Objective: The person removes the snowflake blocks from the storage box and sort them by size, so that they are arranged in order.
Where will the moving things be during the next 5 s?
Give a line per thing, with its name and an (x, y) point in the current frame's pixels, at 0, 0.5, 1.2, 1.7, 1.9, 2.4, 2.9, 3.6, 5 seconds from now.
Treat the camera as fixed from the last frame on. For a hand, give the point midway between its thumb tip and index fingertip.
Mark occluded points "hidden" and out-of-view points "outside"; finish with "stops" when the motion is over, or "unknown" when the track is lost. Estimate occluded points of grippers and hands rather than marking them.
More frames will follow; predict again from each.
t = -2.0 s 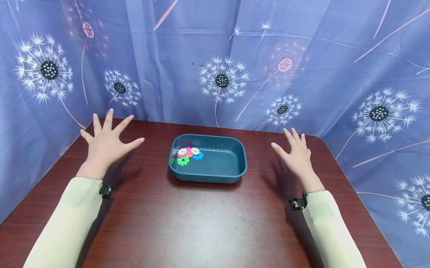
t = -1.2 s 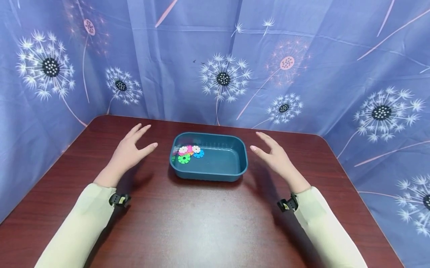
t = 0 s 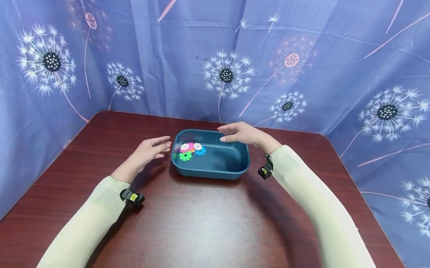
left hand: (172, 141) (174, 144) (175, 147) stops
right hand: (222, 134) (212, 134) (207, 138) (204, 142) (203, 144) (202, 144) (199, 145) (198, 151) (205, 148)

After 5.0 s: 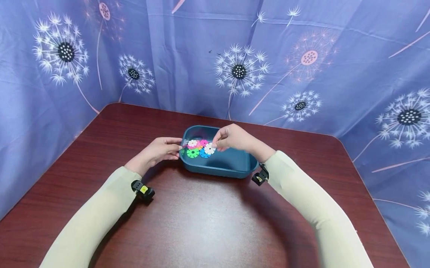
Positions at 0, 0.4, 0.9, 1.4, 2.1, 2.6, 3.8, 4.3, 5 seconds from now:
white snowflake block: (210, 149) (202, 164) (189, 181) (186, 190) stops
right hand: (215, 146) (208, 162) (195, 180) (192, 190) (190, 190) (190, 190) (201, 170) (211, 141) (210, 135)

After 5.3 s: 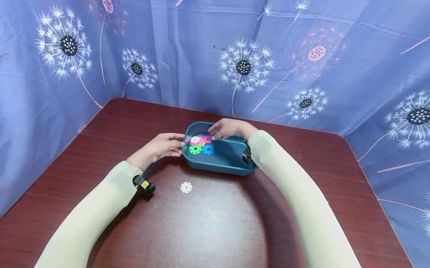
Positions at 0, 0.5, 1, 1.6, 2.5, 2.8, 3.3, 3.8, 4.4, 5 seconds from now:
magenta snowflake block: (207, 140) (205, 140) (203, 142) (205, 144) (217, 134) (223, 145) (218, 169) (211, 187) (204, 190) (203, 190)
right hand: (212, 136) (210, 139) (207, 141) (208, 144) (221, 132) (229, 144) (224, 169) (217, 186) (210, 190) (209, 190)

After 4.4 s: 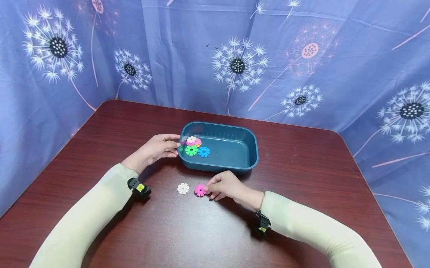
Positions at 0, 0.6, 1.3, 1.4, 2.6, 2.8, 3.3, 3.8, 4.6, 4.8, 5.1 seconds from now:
right hand: (207, 191) (205, 190) (204, 189) (204, 189) (216, 152) (214, 141) (204, 130) (199, 134) (194, 139) stops

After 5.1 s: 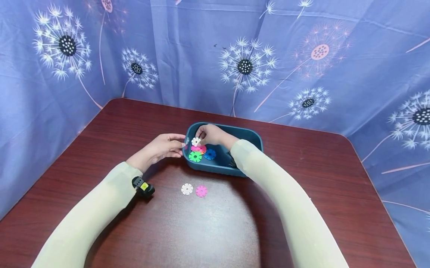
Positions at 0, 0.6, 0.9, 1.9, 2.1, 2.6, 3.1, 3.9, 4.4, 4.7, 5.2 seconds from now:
white snowflake block: (196, 141) (204, 132) (216, 130) (226, 174) (224, 182) (221, 192) (219, 193) stops
right hand: (199, 142) (209, 130) (221, 130) (232, 172) (231, 181) (228, 191) (226, 193) (225, 193) (225, 193) (227, 195) (224, 155)

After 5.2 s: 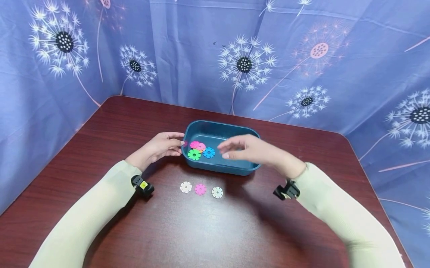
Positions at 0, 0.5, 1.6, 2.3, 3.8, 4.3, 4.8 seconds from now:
magenta snowflake block: (195, 144) (195, 144) (195, 145) (195, 144) (220, 139) (234, 157) (239, 176)
right hand: (223, 153) (212, 134) (198, 140) (197, 143) (226, 138) (241, 156) (245, 175)

